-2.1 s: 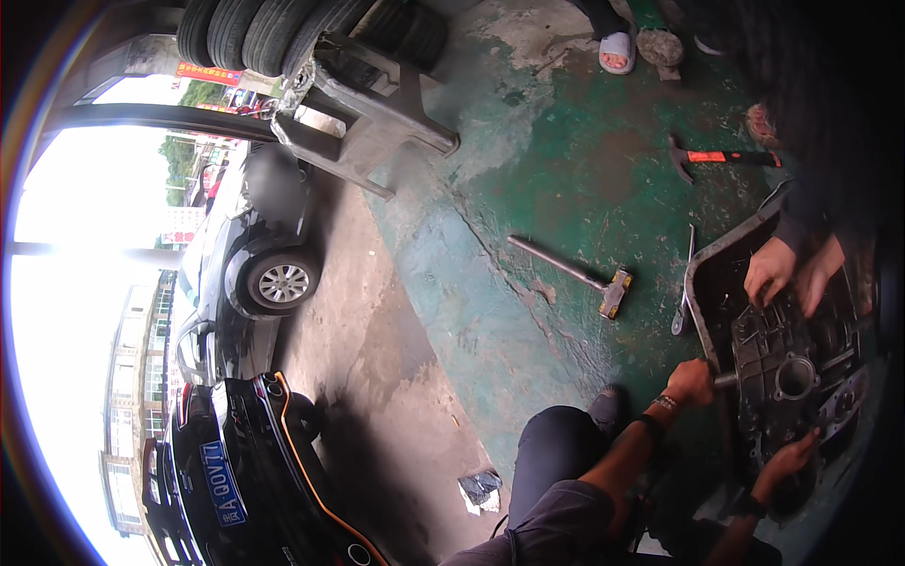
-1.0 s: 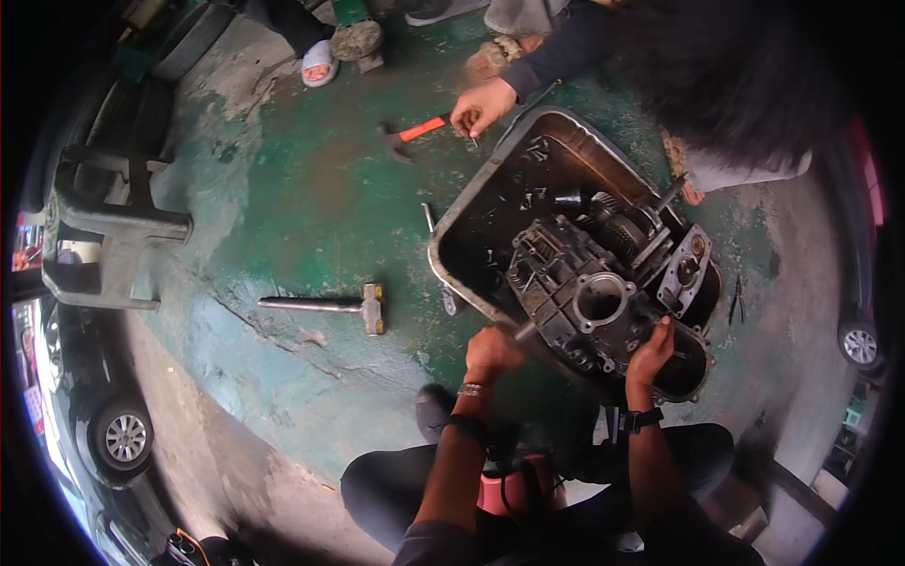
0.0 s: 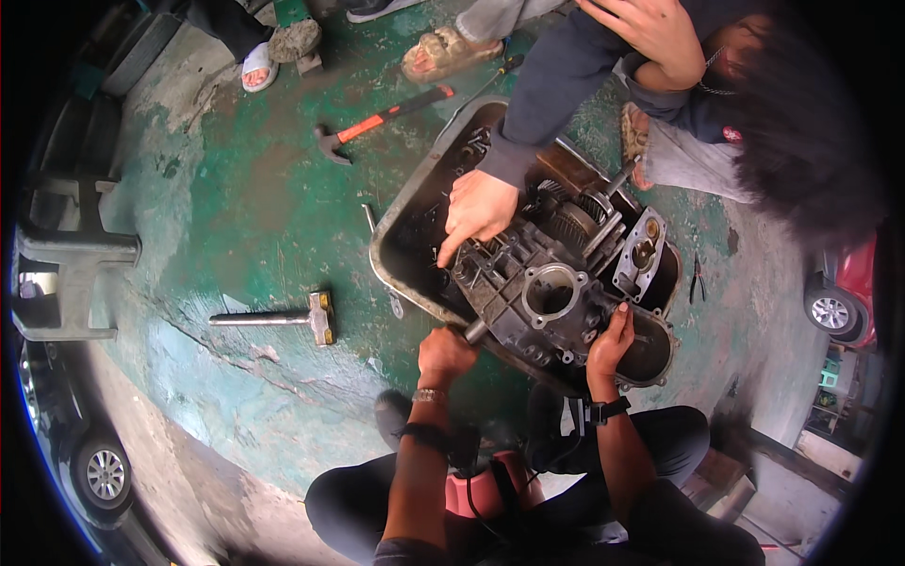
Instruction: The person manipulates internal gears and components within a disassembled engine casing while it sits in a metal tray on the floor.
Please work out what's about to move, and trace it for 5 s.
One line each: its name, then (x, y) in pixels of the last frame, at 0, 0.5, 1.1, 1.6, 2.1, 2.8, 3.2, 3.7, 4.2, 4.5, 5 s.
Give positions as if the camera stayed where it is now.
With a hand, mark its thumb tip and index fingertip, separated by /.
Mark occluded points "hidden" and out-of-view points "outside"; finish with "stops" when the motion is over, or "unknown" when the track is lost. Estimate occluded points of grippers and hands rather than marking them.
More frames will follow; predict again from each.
right hand: (626, 304)/(611, 302) (626, 305)/(612, 304) (624, 307)/(613, 305) (624, 303)/(613, 303) (625, 303)/(614, 302) (626, 302)/(612, 302) (625, 304)/(611, 303) (616, 305)/(607, 308) (607, 300)/(599, 306) stops

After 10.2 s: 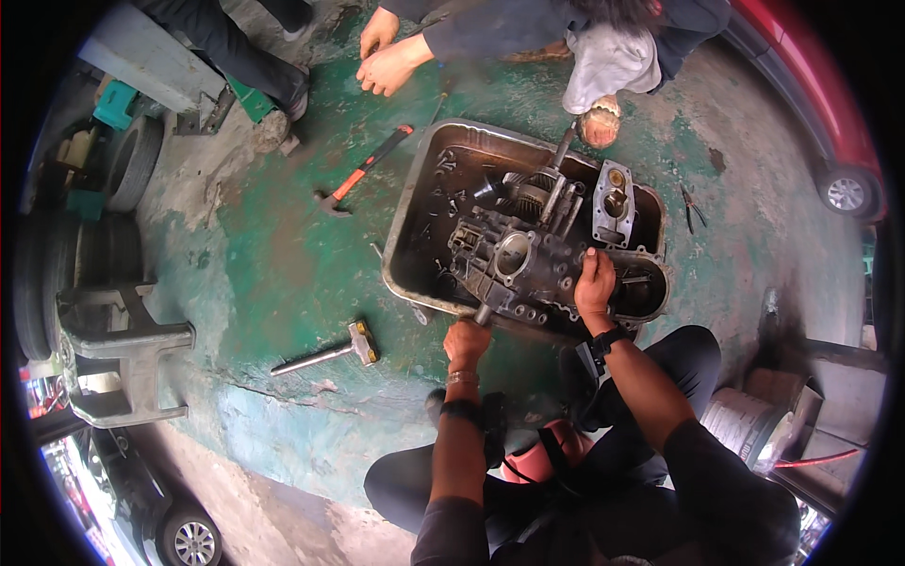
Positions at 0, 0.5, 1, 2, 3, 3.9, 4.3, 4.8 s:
left hand: (491, 321)/(475, 325) (489, 329)/(471, 326) (461, 311)/(461, 322) (421, 364)/(435, 371) (387, 296)/(403, 261) (431, 268)/(428, 265) (433, 265)/(431, 260) (445, 260)/(439, 248)

